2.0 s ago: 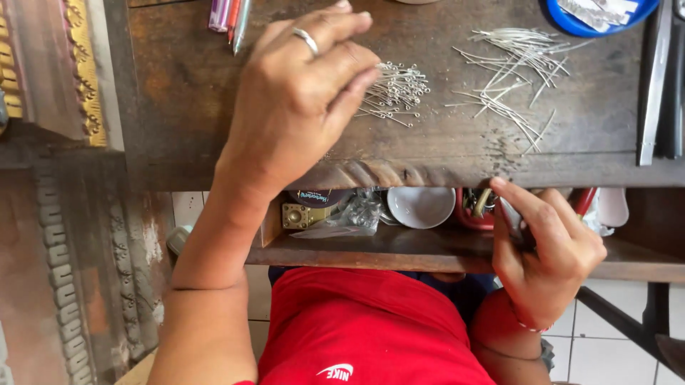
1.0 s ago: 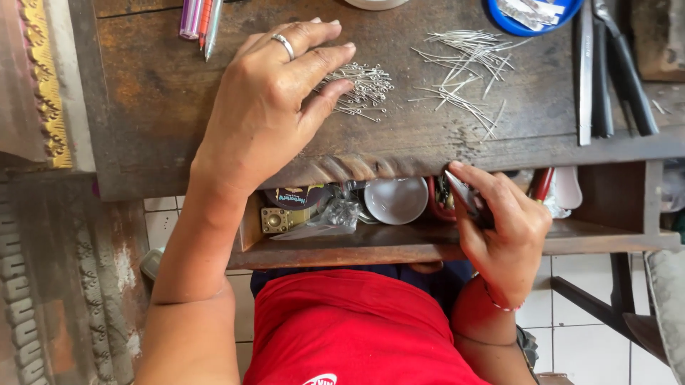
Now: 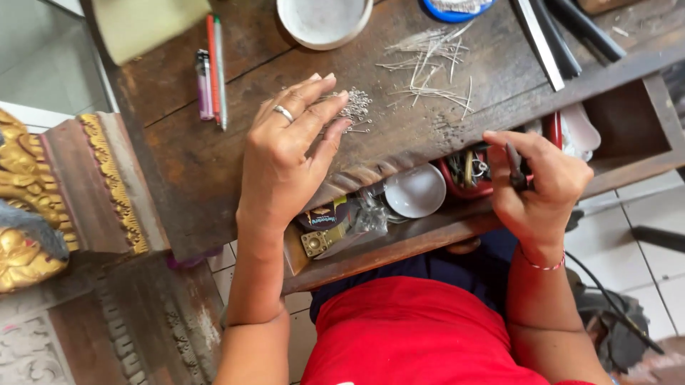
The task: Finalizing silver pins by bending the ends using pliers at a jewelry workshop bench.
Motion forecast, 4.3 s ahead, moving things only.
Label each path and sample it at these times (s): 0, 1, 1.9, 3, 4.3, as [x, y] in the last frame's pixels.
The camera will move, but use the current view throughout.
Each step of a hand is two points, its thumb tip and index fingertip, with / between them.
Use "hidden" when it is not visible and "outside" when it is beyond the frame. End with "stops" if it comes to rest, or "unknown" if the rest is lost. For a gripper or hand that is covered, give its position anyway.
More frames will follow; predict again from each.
small metal pliers: [517, 171] [496, 174] [521, 111] [475, 168] [473, 163]
thin silver wire pin: hidden hidden [466, 94] [442, 155] [444, 129]
left hand: [345, 118]/[344, 98] [345, 116]/[345, 101] [452, 107]/[460, 100] [446, 163]/[436, 169] [430, 139]/[434, 131]
right hand: [499, 143]/[492, 138] [487, 148]/[482, 135] [496, 104]/[495, 115] [474, 169]/[466, 152] [449, 172]/[434, 159]

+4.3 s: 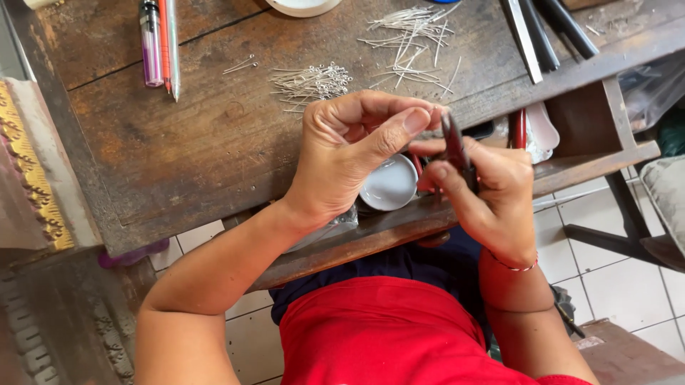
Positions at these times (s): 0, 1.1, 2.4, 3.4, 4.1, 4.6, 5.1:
small metal pliers: [457, 152] [433, 147] [461, 168] [442, 157] [456, 156] [457, 158] [453, 147]
thin silver wire pin: [432, 112] [407, 112] [410, 135] [416, 127] [415, 128] [409, 129] [416, 127]
left hand: [421, 121]/[426, 112] [393, 112]/[392, 112] [427, 146]/[427, 133] [412, 130]/[413, 120] [421, 130]/[422, 123] [423, 130]/[424, 127] [419, 125]/[421, 121]
right hand: [433, 161]/[416, 146] [414, 151]/[405, 145] [439, 186]/[425, 187] [429, 157]/[429, 150] [434, 163]/[430, 166] [431, 169]/[419, 160] [444, 147]/[435, 122]

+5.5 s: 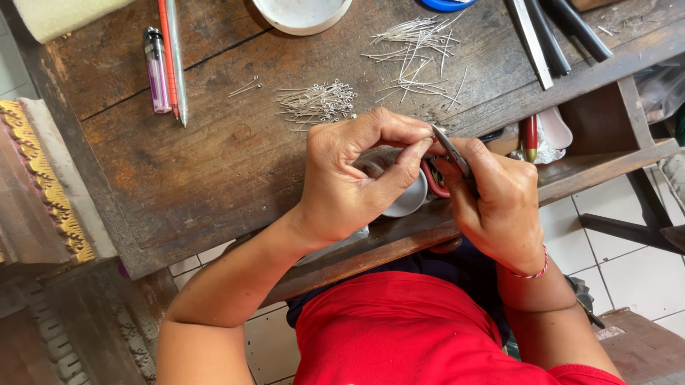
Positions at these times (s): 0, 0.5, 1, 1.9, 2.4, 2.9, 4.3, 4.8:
small metal pliers: [457, 157] [454, 156] [452, 162] [471, 175] [470, 174] [468, 175] [454, 180] [452, 181]
left hand: [426, 146]/[426, 143] [427, 147]/[427, 144] [428, 153]/[429, 149] [308, 101]/[317, 97] [329, 98]/[325, 59] [345, 111]/[343, 74] [357, 126]/[358, 89] [359, 129]/[363, 91]
right hand: [446, 160]/[435, 146] [468, 156]/[443, 128] [469, 165]/[440, 135] [458, 152]/[443, 150] [449, 152]/[444, 149] [447, 154]/[444, 151] [465, 181]/[431, 139] [467, 185]/[430, 140]

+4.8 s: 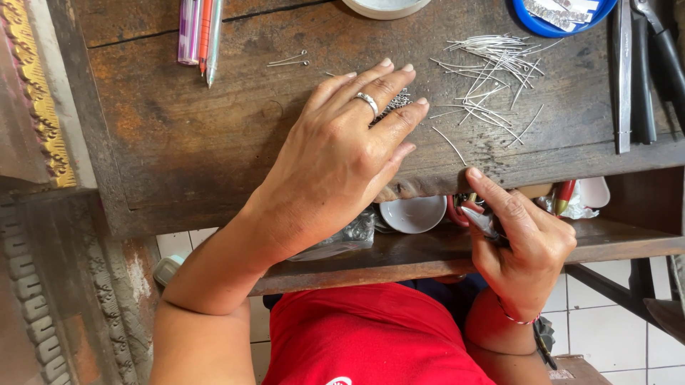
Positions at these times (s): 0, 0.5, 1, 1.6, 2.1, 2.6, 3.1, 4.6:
small metal pliers: [484, 224] [483, 224] [480, 224] [515, 238] [523, 235] [558, 214] [546, 225] [498, 201]
thin silver wire pin: [451, 144] [451, 144] [451, 144] [452, 152] [433, 150] hidden hidden [446, 177]
left hand: [404, 144]/[424, 106] [405, 146]/[426, 110] [381, 82]/[396, 52] [461, 190]/[467, 159] [463, 196]/[468, 178] [476, 187]/[460, 194] [424, 158]/[438, 155] [474, 199]/[479, 188]
right hand: [497, 231]/[475, 175] [497, 233]/[475, 175] [480, 206]/[471, 177] [503, 204]/[498, 187] [508, 200]/[500, 188] [512, 196]/[507, 177] [506, 208]/[521, 188] [478, 200]/[476, 176]

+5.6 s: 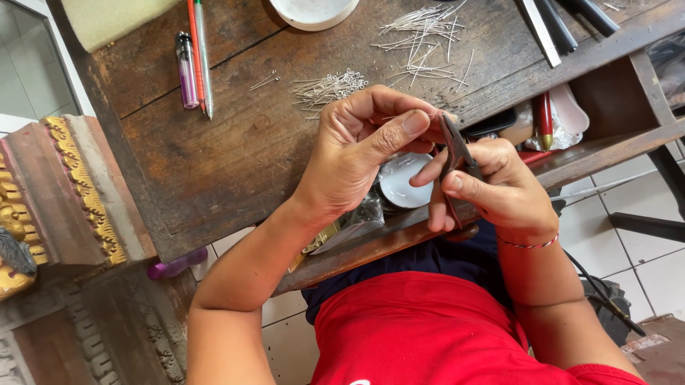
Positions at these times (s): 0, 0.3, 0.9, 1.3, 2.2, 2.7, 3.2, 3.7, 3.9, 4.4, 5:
small metal pliers: [458, 153] [459, 151] [455, 144] [450, 141] [466, 162] [455, 159] [461, 153] [465, 159] [461, 160] [449, 159] [468, 153]
thin silver wire pin: [430, 119] [431, 119] [428, 115] [432, 113] [418, 128] [422, 134] [411, 124] [411, 132] [412, 141] [409, 146] [412, 137]
left hand: [419, 120]/[427, 116] [420, 122]/[428, 116] [420, 121]/[425, 112] [425, 123]/[427, 112] [430, 131]/[432, 131] [429, 136]/[427, 137] [424, 128]/[426, 126] [427, 134]/[429, 133] [424, 138]/[427, 138] [415, 144]/[418, 137] [433, 141]/[435, 137]
right hand: [444, 178]/[417, 185] [452, 181]/[425, 192] [435, 158]/[422, 143] [443, 138]/[449, 115] [442, 174]/[424, 144] [437, 164]/[432, 142] [435, 165]/[425, 156] [441, 170]/[427, 149] [442, 170]/[431, 171] [432, 172]/[423, 173] [450, 140]/[459, 120]

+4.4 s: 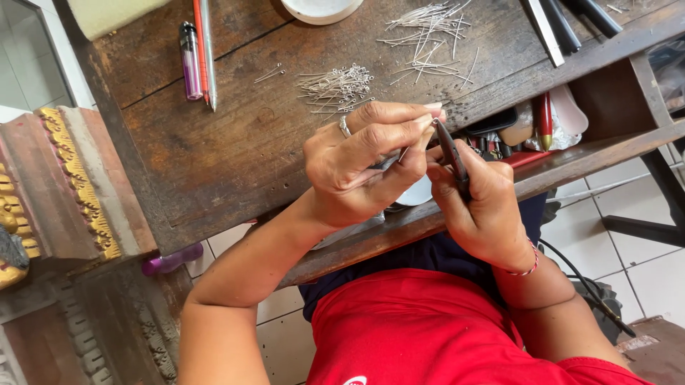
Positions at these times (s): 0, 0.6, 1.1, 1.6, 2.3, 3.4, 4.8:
small metal pliers: [453, 155] [472, 150] [468, 146] [465, 145] [462, 149] [467, 141] [470, 135]
thin silver wire pin: [415, 141] [418, 132] [420, 130] [424, 129] [422, 126] [422, 122] [421, 116]
left hand: [422, 138]/[427, 130] [441, 135]/[442, 131] [441, 132]/[441, 132] [446, 127]/[446, 120] [440, 125]/[443, 120] [438, 123]/[442, 112] [434, 115]/[435, 117]
right hand: [436, 168]/[426, 168] [454, 136]/[464, 116] [469, 143]/[456, 122] [450, 137]/[448, 118] [441, 145]/[438, 133] [458, 150]/[438, 124] [472, 136]/[464, 111]

